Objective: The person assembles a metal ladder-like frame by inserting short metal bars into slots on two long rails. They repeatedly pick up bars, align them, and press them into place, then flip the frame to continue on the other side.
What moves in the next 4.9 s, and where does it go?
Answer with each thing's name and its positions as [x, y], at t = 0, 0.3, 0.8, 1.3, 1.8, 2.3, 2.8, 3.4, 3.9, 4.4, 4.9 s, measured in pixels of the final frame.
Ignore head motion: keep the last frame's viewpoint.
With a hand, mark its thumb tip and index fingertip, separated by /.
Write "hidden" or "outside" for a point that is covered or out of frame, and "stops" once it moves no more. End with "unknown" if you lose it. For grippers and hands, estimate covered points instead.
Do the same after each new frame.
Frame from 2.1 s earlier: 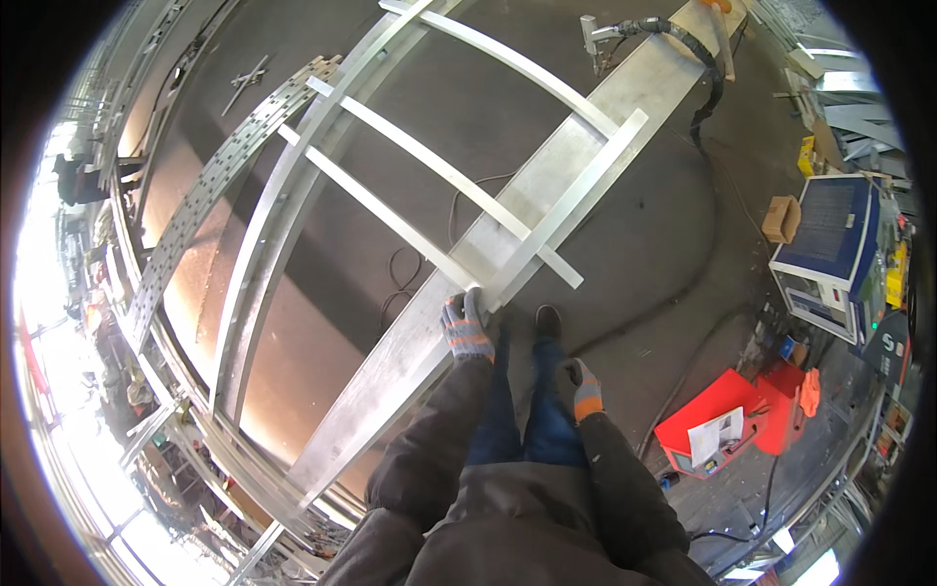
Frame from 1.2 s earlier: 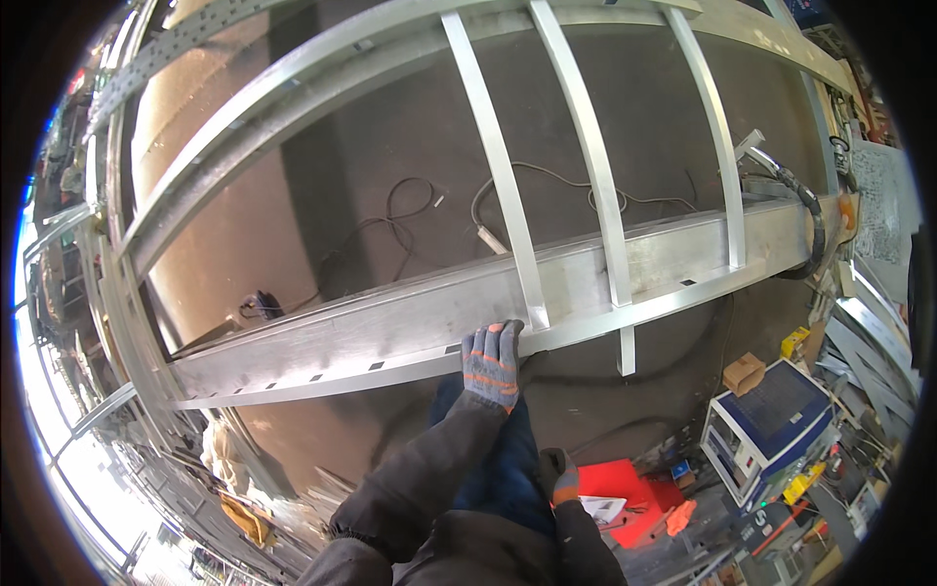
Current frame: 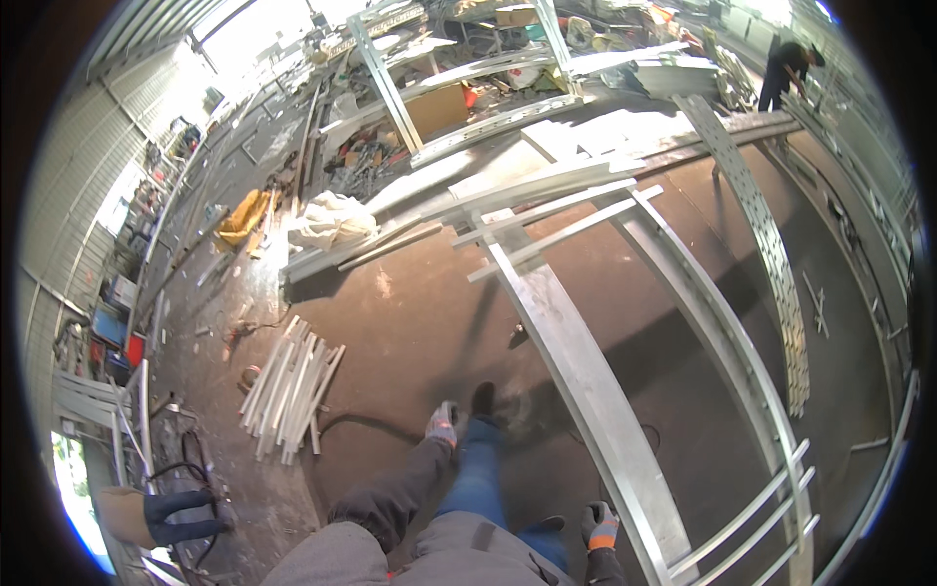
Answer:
short aluminum bar: [545, 209] [545, 209] [565, 265] [453, 320] [419, 324] [435, 324] [435, 350] [437, 355] [449, 351] [506, 327] [555, 305]
left hand: [466, 417]/[455, 408] [464, 269]/[462, 248] [479, 381]/[488, 365] [479, 332]/[475, 334] [460, 341]/[465, 340] [481, 333]/[484, 328] [522, 324]/[540, 310] [524, 320]/[534, 306] [525, 318]/[547, 301] [520, 326]/[547, 313] [518, 331]/[538, 325]
right hand: [587, 510]/[589, 507] [517, 428]/[520, 425] [520, 335]/[526, 346] [364, 427]/[370, 442] [331, 351]/[330, 360] [351, 323]/[352, 334] [350, 376]/[355, 384] [355, 385]/[361, 395] [373, 383]/[378, 391] [422, 374]/[432, 381] [466, 361]/[483, 362]

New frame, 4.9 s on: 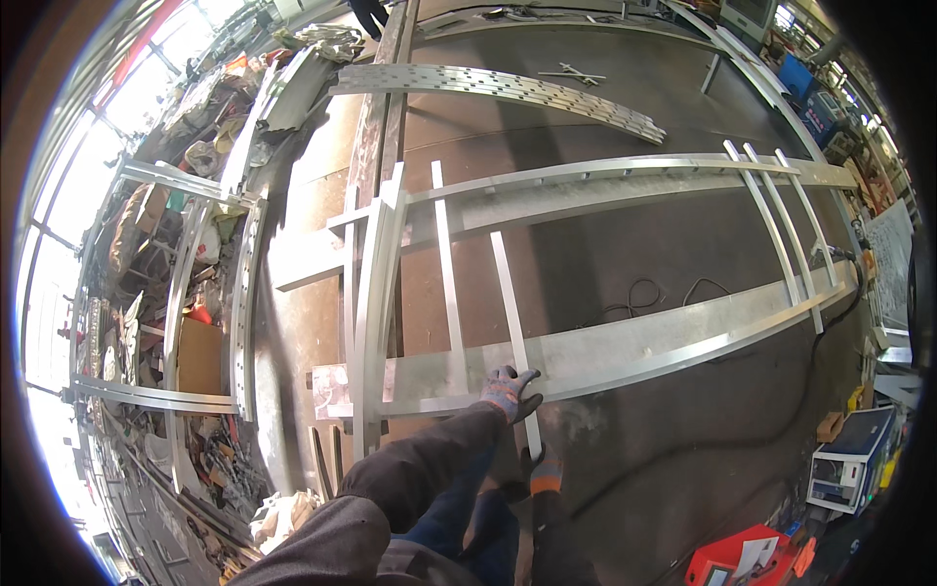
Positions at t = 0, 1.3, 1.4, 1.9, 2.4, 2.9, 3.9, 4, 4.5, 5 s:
short aluminum bar: [517, 344] [506, 295] [507, 295] [508, 296] [508, 295] [510, 294] [511, 303] [510, 305] [511, 301] [510, 291]
left hand: [538, 399]/[535, 373] [535, 380]/[535, 354] [535, 380]/[535, 354] [535, 381]/[536, 355] [536, 381]/[537, 356] [536, 381]/[536, 359] [506, 417]/[533, 389] [505, 417]/[533, 389] [518, 378]/[521, 356] [485, 198]/[491, 189]
right hand: [532, 461]/[538, 442] [531, 441]/[542, 442] [532, 441]/[544, 442] [534, 446]/[548, 441] [535, 445]/[547, 441] [535, 447]/[547, 442] [537, 453]/[535, 449] [540, 453]/[537, 449] [544, 454]/[545, 450] [535, 461]/[546, 462]

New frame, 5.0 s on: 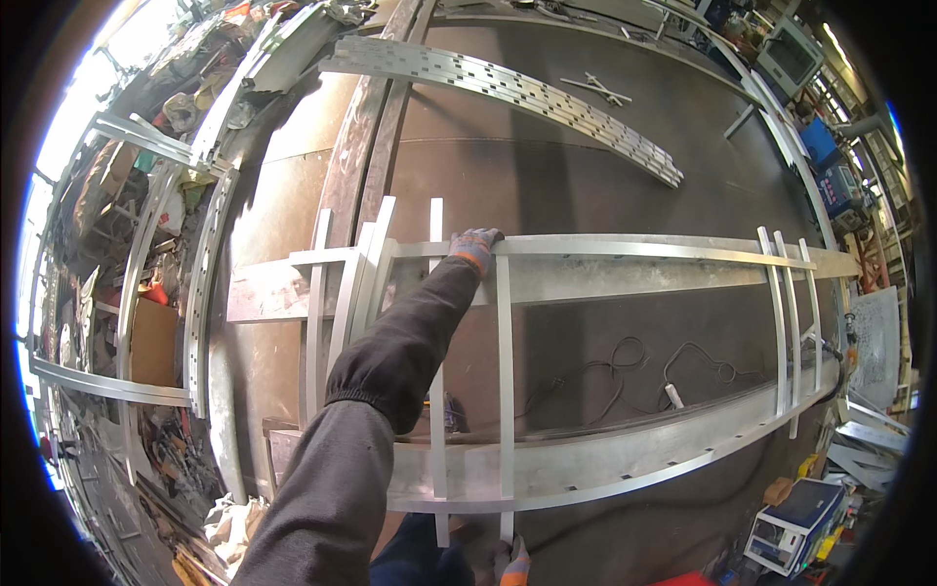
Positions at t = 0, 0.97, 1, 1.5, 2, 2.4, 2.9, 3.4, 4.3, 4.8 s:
short aluminum bar: [507, 393] [504, 377] [503, 376] [498, 354] [504, 368] [484, 362] [484, 362] hidden hidden hidden
bundle of aluminum bars: [356, 300] [356, 300] [356, 300] [356, 300] [356, 300] [361, 368] [477, 361] [519, 367] [529, 353] [529, 353]
short aluminum bar: hidden hidden hidden hidden hidden hidden hidden [467, 354] [384, 543] [379, 532]
left hand: [490, 251]/[499, 239] [492, 258]/[503, 241] [491, 258]/[503, 242] [496, 327]/[502, 296] [499, 514]/[517, 489] [377, 457]/[340, 430] [479, 442]/[444, 401] [498, 424]/[492, 412] [396, 500]/[393, 501] [390, 503]/[385, 499]
right hand: [502, 543]/[511, 538] [500, 393]/[514, 389] [499, 391]/[510, 387] [500, 379]/[512, 384] [521, 401]/[529, 396] [495, 451]/[489, 445] [449, 474]/[469, 446] [501, 488]/[527, 469] outside outside/[383, 585]

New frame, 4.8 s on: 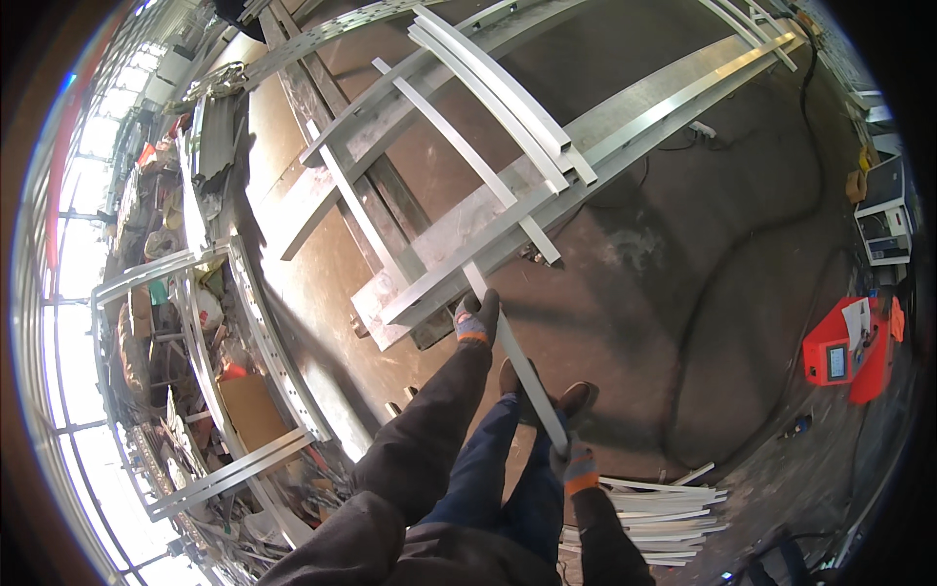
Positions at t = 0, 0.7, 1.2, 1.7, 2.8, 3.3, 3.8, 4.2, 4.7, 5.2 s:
short aluminum bar: [514, 355] [539, 352] [521, 342] [496, 298] [435, 200] [429, 190] [421, 180] [396, 167] stops
short aluminum bar: hidden hidden hidden hidden hidden hidden hidden hidden [506, 77] [582, 91]
left hand: [497, 294]/[493, 302] [489, 269]/[469, 258] [482, 271]/[456, 238] [489, 269]/[476, 251] [507, 293]/[506, 259] [512, 290]/[506, 259] [517, 289]/[504, 260] [508, 311]/[491, 264] [487, 298]/[478, 273] [560, 173]/[507, 149]
right hand: [554, 446]/[562, 438] [584, 424]/[589, 415] [550, 394]/[555, 387] [553, 401]/[565, 381] [439, 170]/[440, 153] [434, 166]/[433, 153] [419, 154]/[421, 147] [433, 148]/[436, 145] [600, 140]/[607, 135] [658, 224]/[669, 220]

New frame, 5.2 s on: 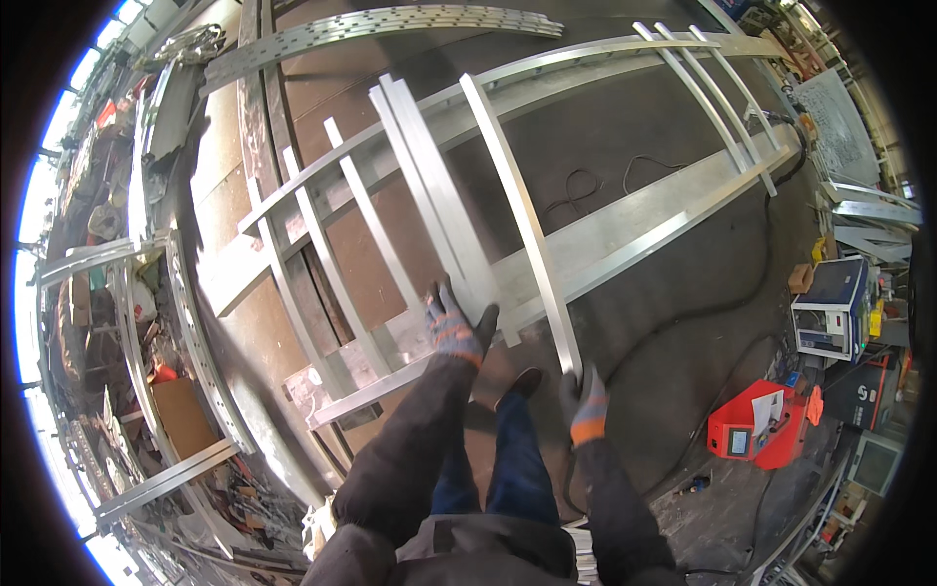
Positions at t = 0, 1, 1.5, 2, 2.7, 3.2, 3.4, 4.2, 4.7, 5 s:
bundle of aluminum bars: [442, 212] [408, 232] stops
short aluminum bar: [533, 231] [584, 385] [547, 421] [560, 416] [552, 403] [550, 395] [554, 388] [533, 261] [517, 224] [510, 213]
left hand: [488, 313]/[442, 280] [458, 309]/[417, 279] [554, 356]/[536, 354] [561, 353]/[545, 352] [541, 302]/[531, 272] [535, 298]/[522, 266] [539, 300]/[525, 264] [562, 313]/[559, 287] [565, 321]/[568, 289] [569, 319]/[569, 293]
right hand: [568, 371]/[581, 365] [573, 511]/[583, 508] [540, 539]/[546, 540] [580, 528]/[586, 522] [602, 495]/[610, 487] [607, 482]/[608, 470] [603, 469]/[605, 456] [534, 228]/[538, 224] [497, 189]/[500, 205] [492, 179]/[494, 198]

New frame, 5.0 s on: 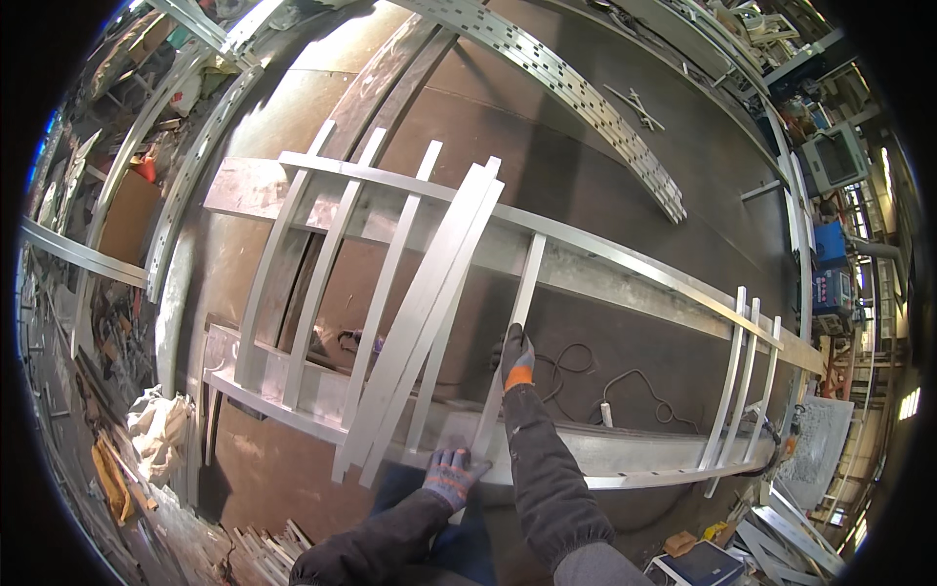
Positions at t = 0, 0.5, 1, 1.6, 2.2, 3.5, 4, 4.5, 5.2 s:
short aluminum bar: [502, 366] [502, 362] [507, 331] stops
short aluminum bar: hidden hidden hidden [429, 318] [498, 514] [461, 521] [437, 512] [453, 510] [471, 467]
left hand: [470, 483]/[487, 464] [463, 486]/[486, 462] [464, 485]/[485, 462] [462, 492]/[468, 475] [520, 501]/[517, 491] [492, 493]/[486, 475] [511, 469]/[516, 447] [514, 471]/[522, 447] [524, 475]/[530, 446]
right hand: [515, 324]/[502, 338] [513, 308]/[507, 321] [533, 307]/[531, 306] [393, 361]/[430, 354] [480, 573]/[490, 566] [422, 575]/[427, 572] [434, 578]/[437, 572] [446, 568]/[450, 563] [446, 566]/[457, 559]

